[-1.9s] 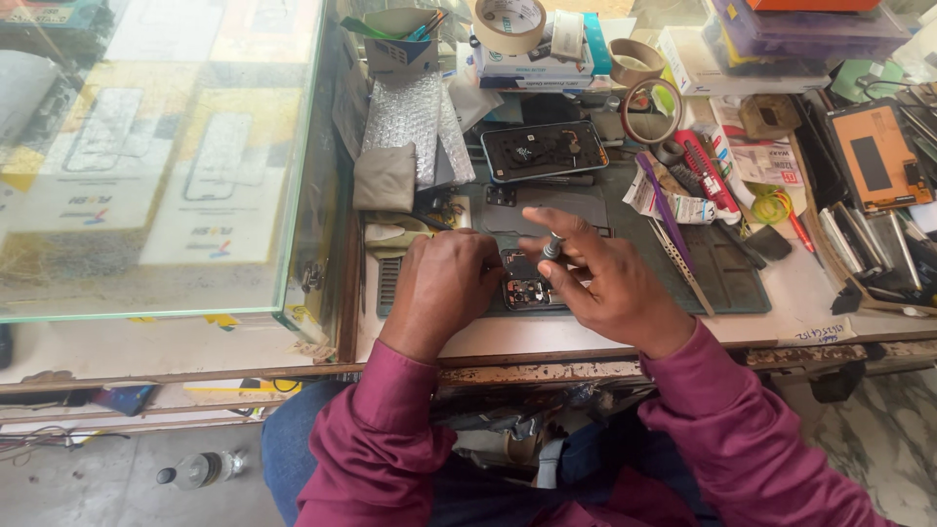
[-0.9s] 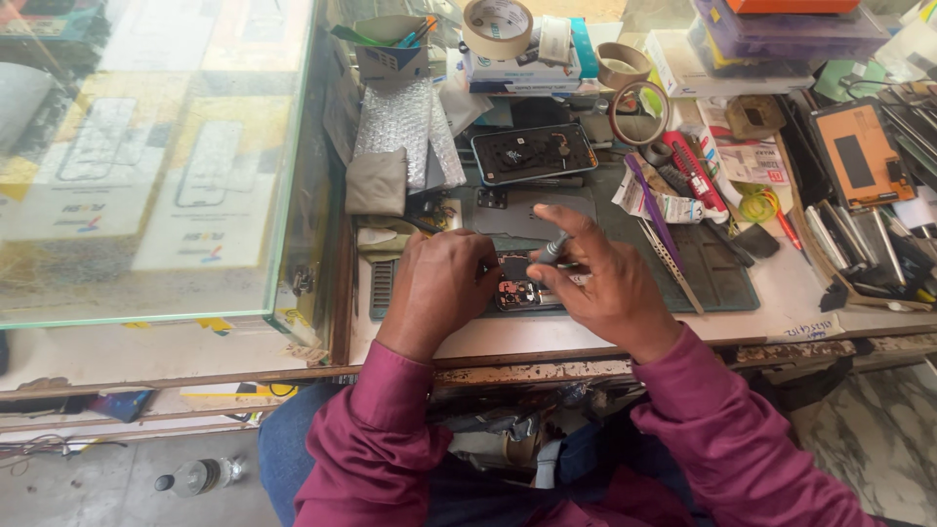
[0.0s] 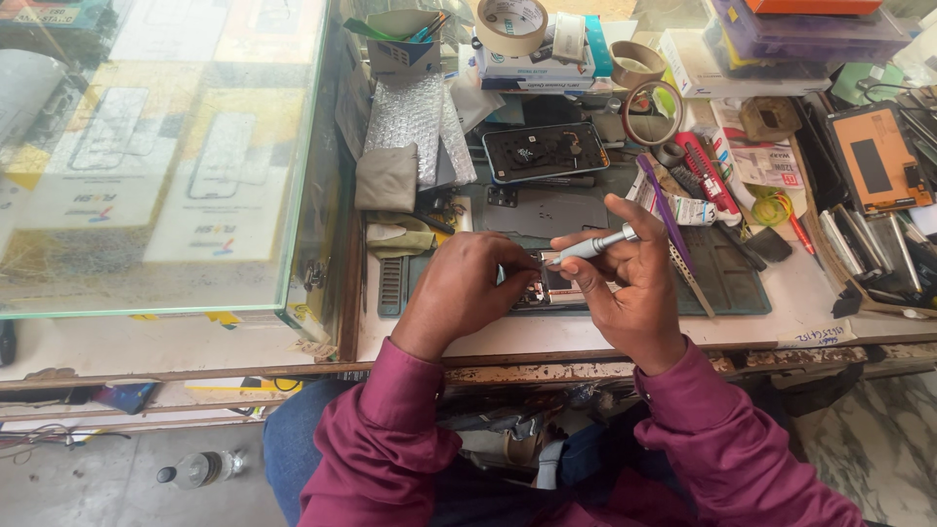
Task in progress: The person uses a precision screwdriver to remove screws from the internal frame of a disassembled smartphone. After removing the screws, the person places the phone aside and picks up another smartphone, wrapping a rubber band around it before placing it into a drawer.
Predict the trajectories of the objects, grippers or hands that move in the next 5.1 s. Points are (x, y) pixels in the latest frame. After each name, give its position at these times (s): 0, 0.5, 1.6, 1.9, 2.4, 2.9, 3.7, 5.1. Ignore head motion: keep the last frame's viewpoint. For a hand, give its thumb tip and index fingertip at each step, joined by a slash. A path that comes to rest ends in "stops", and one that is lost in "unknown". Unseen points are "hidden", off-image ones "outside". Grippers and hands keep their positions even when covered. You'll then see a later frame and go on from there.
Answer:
silver precision screwdriver: (589, 247) (595, 245) (593, 251) (591, 234) (572, 224) (555, 225) (554, 215) (547, 225)
left hand: (532, 279)/(532, 269) (536, 279)/(538, 268) (543, 284)/(541, 275) (532, 274)/(519, 262) (503, 278)/(485, 269) stops
right hand: (570, 265)/(608, 200) (576, 263)/(618, 194) (568, 272)/(605, 203) (569, 251)/(604, 182) (557, 239)/(579, 176) (545, 245)/(544, 180) (534, 240)/(543, 176) (532, 244)/(529, 179)

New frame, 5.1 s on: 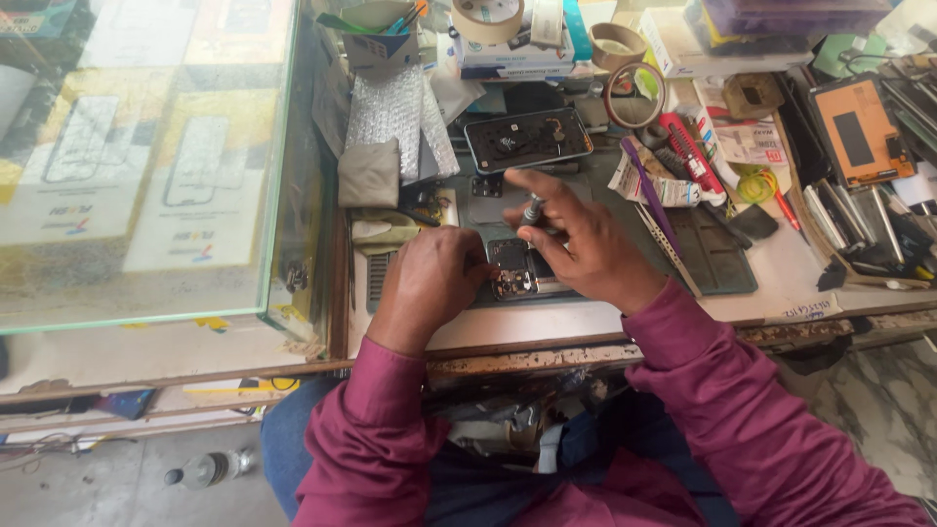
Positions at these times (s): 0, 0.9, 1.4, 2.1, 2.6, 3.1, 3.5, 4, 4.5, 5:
silver precision screwdriver: (531, 214) (574, 170) (564, 158) (573, 249) (566, 253) (592, 240) (595, 240) (568, 258) (546, 272) (550, 270)
left hand: (491, 270)/(473, 263) (493, 271)/(475, 264) (492, 269)/(476, 261) (511, 268)/(511, 253) (514, 267)/(514, 259) (523, 254)/(520, 257) (531, 259)/(529, 260) (479, 282)/(462, 262) (488, 288)/(464, 265) (490, 287)/(465, 265)
right hand: (518, 233)/(511, 169) (558, 186)/(576, 125) (551, 170)/(565, 121) (557, 259)/(591, 218) (552, 265)/(583, 220) (580, 253)/(617, 207) (584, 250)/(621, 203) (552, 273)/(588, 215) (534, 288)/(555, 237) (539, 286)/(561, 236)

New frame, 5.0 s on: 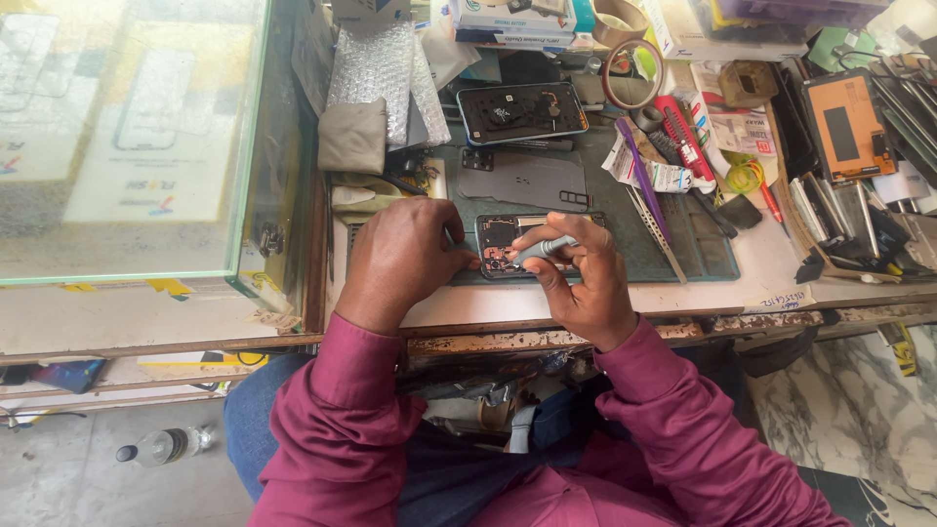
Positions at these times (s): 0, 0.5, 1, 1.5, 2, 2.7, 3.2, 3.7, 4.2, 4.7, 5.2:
silver precision screwdriver: (540, 249) (539, 249) (530, 240) (527, 232) (530, 232) (531, 248) (524, 242) (517, 241) (538, 218) (560, 139) (561, 139)
right hand: (527, 265)/(554, 214) (526, 265)/(550, 213) (526, 253)/(526, 199) (514, 245)/(513, 192) (506, 250)/(515, 194) (526, 259)/(541, 199) (514, 259)/(515, 200) (505, 261)/(503, 204) (526, 239)/(540, 168) (539, 155)/(565, 101) (541, 155)/(569, 100)

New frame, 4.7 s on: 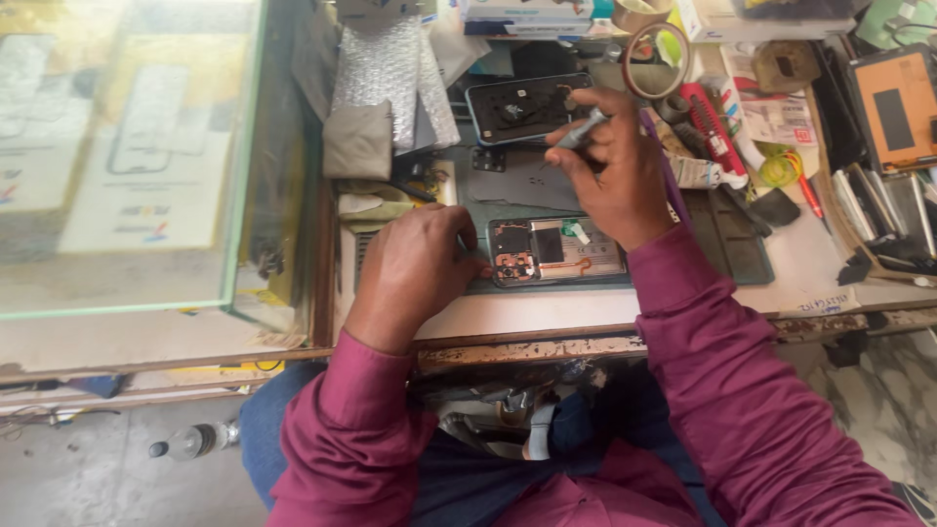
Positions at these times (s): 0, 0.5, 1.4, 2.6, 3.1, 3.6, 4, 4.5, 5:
silver precision screwdriver: (577, 135) (578, 135) (581, 243) (578, 242) (550, 249) (554, 239) (545, 248) (552, 237) (555, 247)
right hand: (555, 152)/(582, 95) (557, 152)/(586, 94) (557, 262)/(601, 195) (558, 258)/(591, 199) (534, 267)/(542, 205) (536, 262)/(543, 199) (535, 264)/(533, 208) (540, 261)/(546, 197) (533, 271)/(551, 205)

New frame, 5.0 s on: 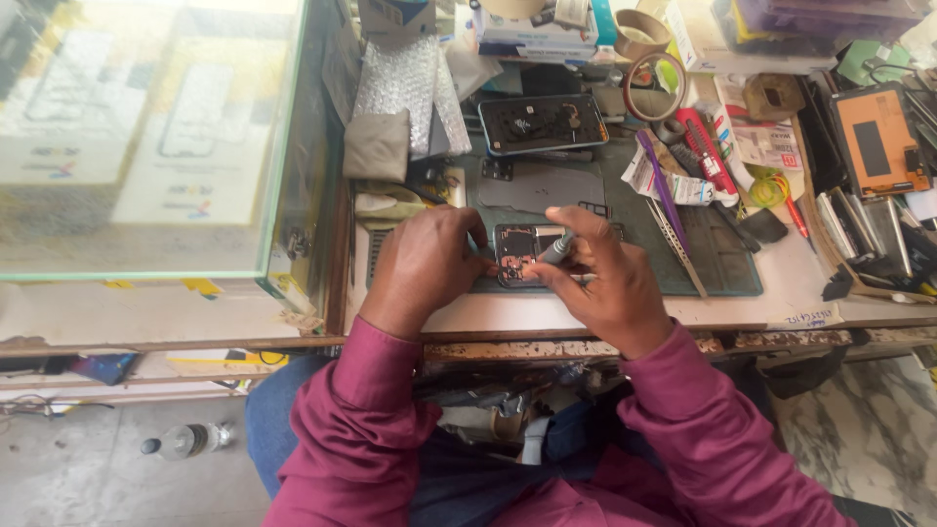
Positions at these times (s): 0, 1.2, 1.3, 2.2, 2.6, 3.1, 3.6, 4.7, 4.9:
silver precision screwdriver: (556, 252) (554, 256) (554, 259) (590, 125) (563, 151) (583, 171) (591, 226) (614, 219) (616, 216)
left hand: (490, 265)/(471, 242) (489, 265)/(470, 243) (488, 264)/(471, 243) (492, 267)/(471, 244) (490, 268)/(471, 245) (502, 260)/(486, 236) (531, 257)/(526, 235) (542, 243)/(542, 241) (546, 240)/(543, 237)
right hand: (535, 275)/(555, 211) (540, 274)/(552, 216) (536, 273)/(551, 217) (566, 141)/(600, 75) (545, 172)/(563, 109) (559, 193)/(594, 123) (563, 240)/(616, 182) (591, 229)/(650, 186) (595, 222)/(651, 187)

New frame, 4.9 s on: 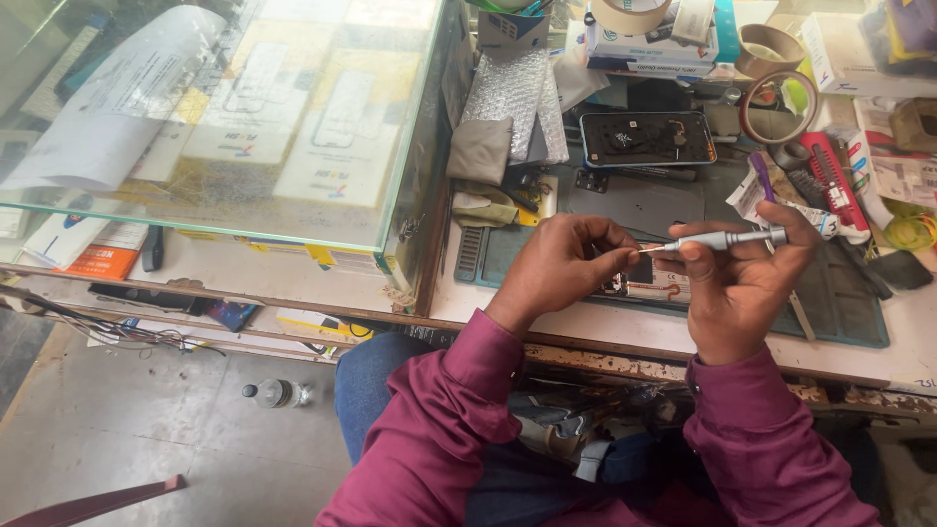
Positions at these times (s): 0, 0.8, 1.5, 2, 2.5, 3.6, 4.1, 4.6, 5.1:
silver precision screwdriver: (714, 240) (808, 258) (808, 285) (873, 297) (860, 299) (796, 245) (712, 198) (642, 192) (622, 212)
chipped wooden drawer: (618, 367) (618, 367) (625, 369) (628, 418) (638, 410) (625, 403) (625, 370) (606, 371) (606, 371)
left hand: (634, 256)/(630, 253) (630, 403)/(635, 349) (640, 419)/(618, 366) outside/(619, 463) (581, 470)/(546, 366) (654, 450)/(622, 352) (653, 384)/(615, 281) (570, 247)/(556, 251) (585, 282)/(569, 263)
right hand: (690, 243)/(760, 214) (784, 258)/(876, 234) (777, 281)/(870, 254) (832, 300)/outside (821, 304)/outside (762, 245)/(856, 209) (681, 207)/(751, 154) (618, 208)/(658, 140) (601, 231)/(618, 168)

